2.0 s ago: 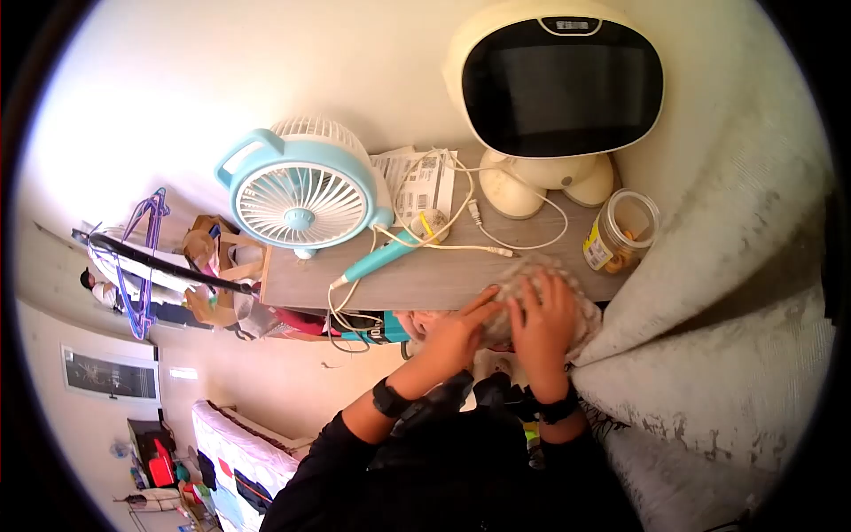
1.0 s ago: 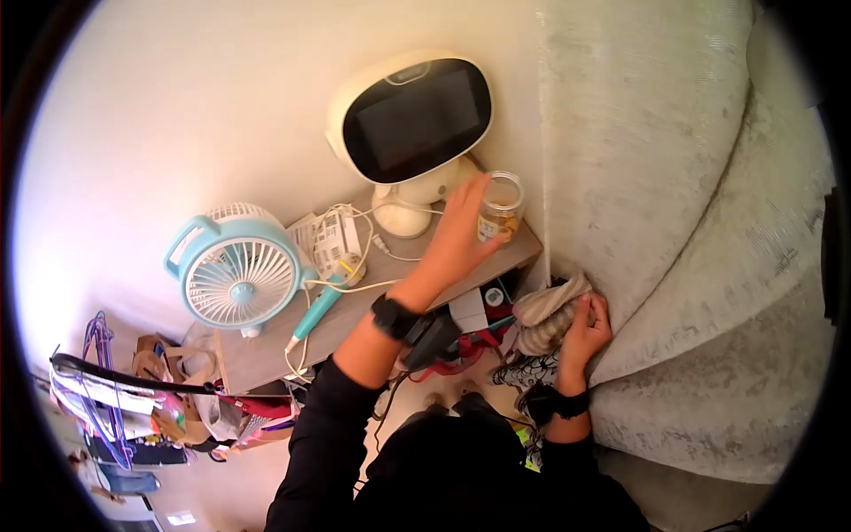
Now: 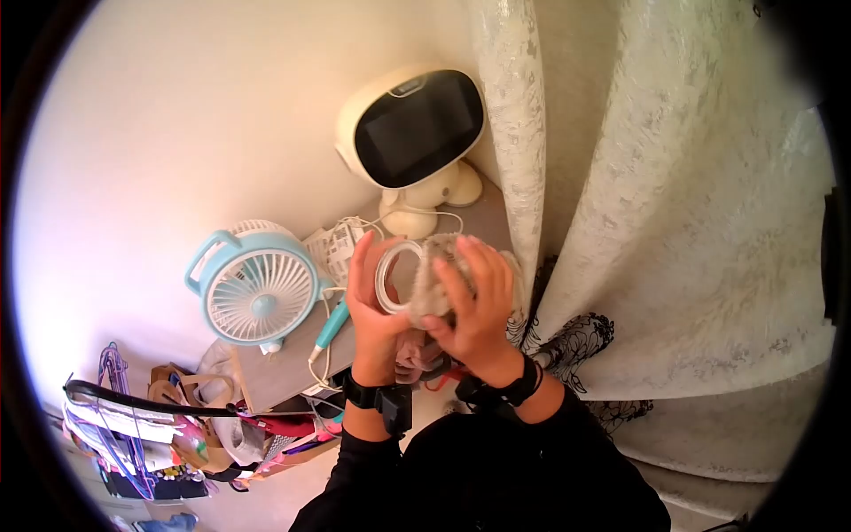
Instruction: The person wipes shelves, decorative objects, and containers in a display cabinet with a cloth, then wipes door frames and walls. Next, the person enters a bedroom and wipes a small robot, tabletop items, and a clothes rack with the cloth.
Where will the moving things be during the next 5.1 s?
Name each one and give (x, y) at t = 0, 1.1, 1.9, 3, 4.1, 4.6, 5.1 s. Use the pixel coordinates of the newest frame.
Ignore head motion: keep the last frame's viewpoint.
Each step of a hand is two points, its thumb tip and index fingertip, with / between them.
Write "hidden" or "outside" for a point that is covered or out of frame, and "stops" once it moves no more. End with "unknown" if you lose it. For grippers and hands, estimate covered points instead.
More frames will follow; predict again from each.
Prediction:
beige striped cloth: (452, 277) (455, 335) (535, 299) (421, 110) (418, 113) (400, 116) (434, 93)
clear plastic jar with yellow label: (404, 279) (402, 349) (370, 285) (367, 276) stops
left hand: (429, 302)/(372, 232) (417, 401)/(355, 316) (385, 297)/(358, 262) (368, 133)/(341, 105) (360, 143)/(341, 104) stops
right hand: (432, 301)/(441, 264) (460, 303)/(453, 297) (552, 269)/(566, 249) (441, 125)/(434, 96) (412, 136)/(385, 123) (409, 132)/(387, 114) (447, 112)/(435, 83)

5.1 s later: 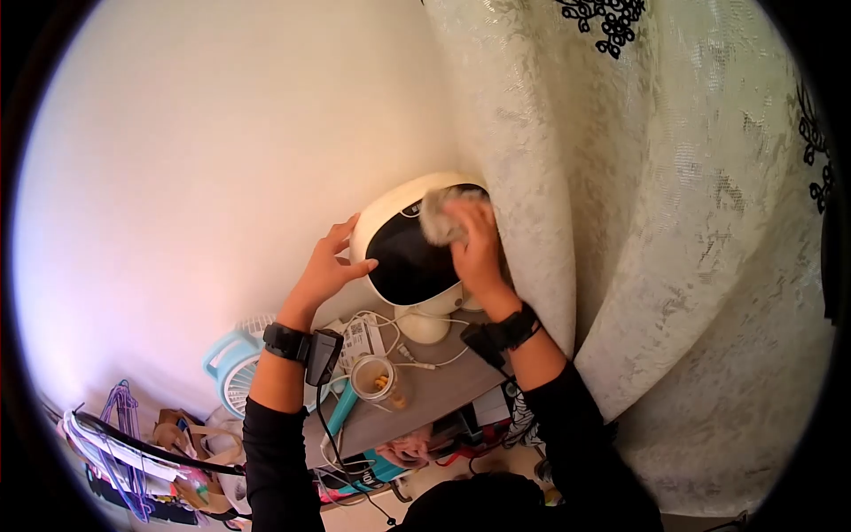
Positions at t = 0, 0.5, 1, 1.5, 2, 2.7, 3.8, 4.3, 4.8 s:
beige striped cloth: (448, 215) (466, 193) (455, 274) (426, 240) (435, 291) (460, 277) (424, 313) (444, 227) (466, 204)
right hand: (461, 235)/(449, 206) (475, 224)/(468, 188) (463, 300)/(446, 275) (428, 256)/(406, 245) (437, 303)/(416, 294) (470, 293)/(455, 289) (426, 315)/(409, 305) (449, 248)/(450, 225) (469, 236)/(462, 207)

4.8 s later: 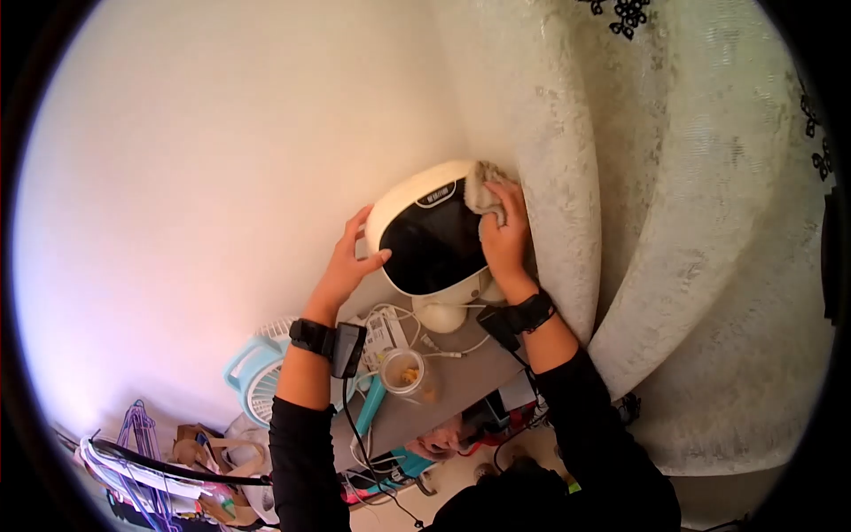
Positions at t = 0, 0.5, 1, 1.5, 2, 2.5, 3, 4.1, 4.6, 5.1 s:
beige striped cloth: (487, 188) (471, 203) (453, 211) (471, 210) (473, 216) (487, 303) (434, 251) (473, 305) (559, 377) (453, 462)
left hand: (389, 255)/(372, 207) (393, 253)/(375, 207) (393, 255)/(376, 208) (395, 255)/(379, 208) (394, 252)/(379, 207) (395, 252)/(379, 209) (391, 255)/(376, 211) (395, 257)/(380, 208) (445, 463)/(435, 465) (484, 464)/(447, 441)
right hand: (491, 219)/(484, 190) (475, 226)/(465, 206) (466, 222)/(452, 212) (480, 217)/(469, 212) (486, 226)/(473, 219) (482, 310)/(470, 303) (413, 263)/(400, 248) (481, 311)/(463, 300) (578, 367)/(578, 352) (474, 477)/(451, 453)

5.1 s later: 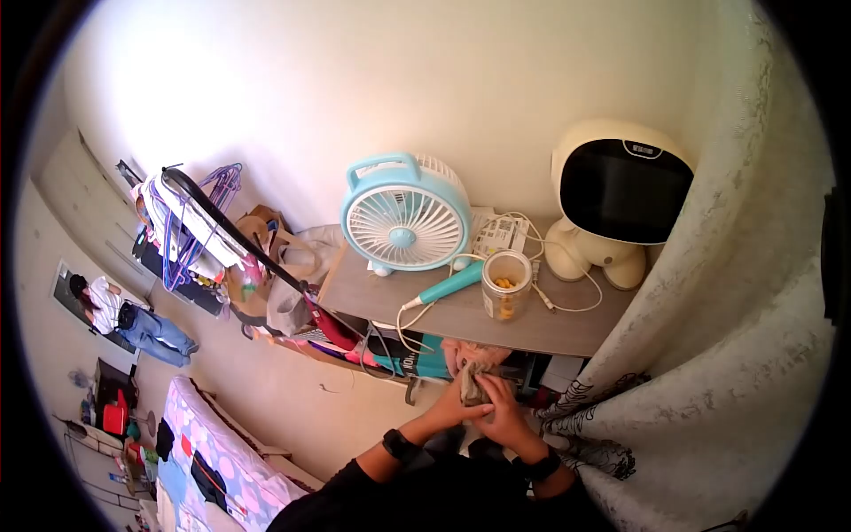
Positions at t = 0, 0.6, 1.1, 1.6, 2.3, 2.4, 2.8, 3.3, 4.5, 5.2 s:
beige striped cloth: (472, 386) (436, 415) (370, 419) (367, 411) (322, 354) (315, 356) (275, 325) (256, 255) (203, 209) (258, 254)
left hand: (492, 409)/(483, 365) (418, 417)/(437, 398) (355, 395)/(369, 392) (349, 390)/(362, 383) (312, 341)/(322, 340) (303, 339)/(315, 339) (265, 314)/(276, 311) (243, 255)/(257, 245) (206, 226)/(207, 206) (266, 269)/(265, 256)
right hand: (474, 412)/(478, 377) (448, 416)/(453, 401) (393, 413)/(399, 405) (396, 406)/(401, 397) (384, 365)/(393, 357) (362, 352)/(374, 339) (338, 342)/(355, 328) (340, 373)/(348, 364) (312, 352)/(318, 345) (302, 338)/(308, 328)

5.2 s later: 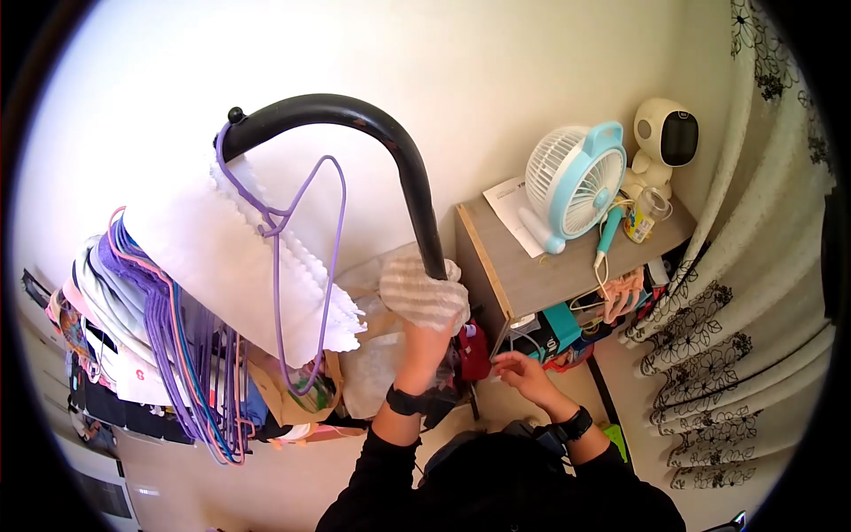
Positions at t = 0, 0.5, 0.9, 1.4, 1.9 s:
beige striped cloth: (423, 293) (416, 344) (481, 395) (480, 397) (510, 336)
left hand: (459, 303)/(447, 287) (442, 386)/(438, 367) (454, 402)/(459, 384) (497, 419)/(507, 400) (449, 389)/(450, 377)
right hand: (499, 374)/(494, 360) (458, 390)/(452, 364) (492, 384)/(490, 381) (490, 384)/(475, 394) (505, 334)/(503, 328)

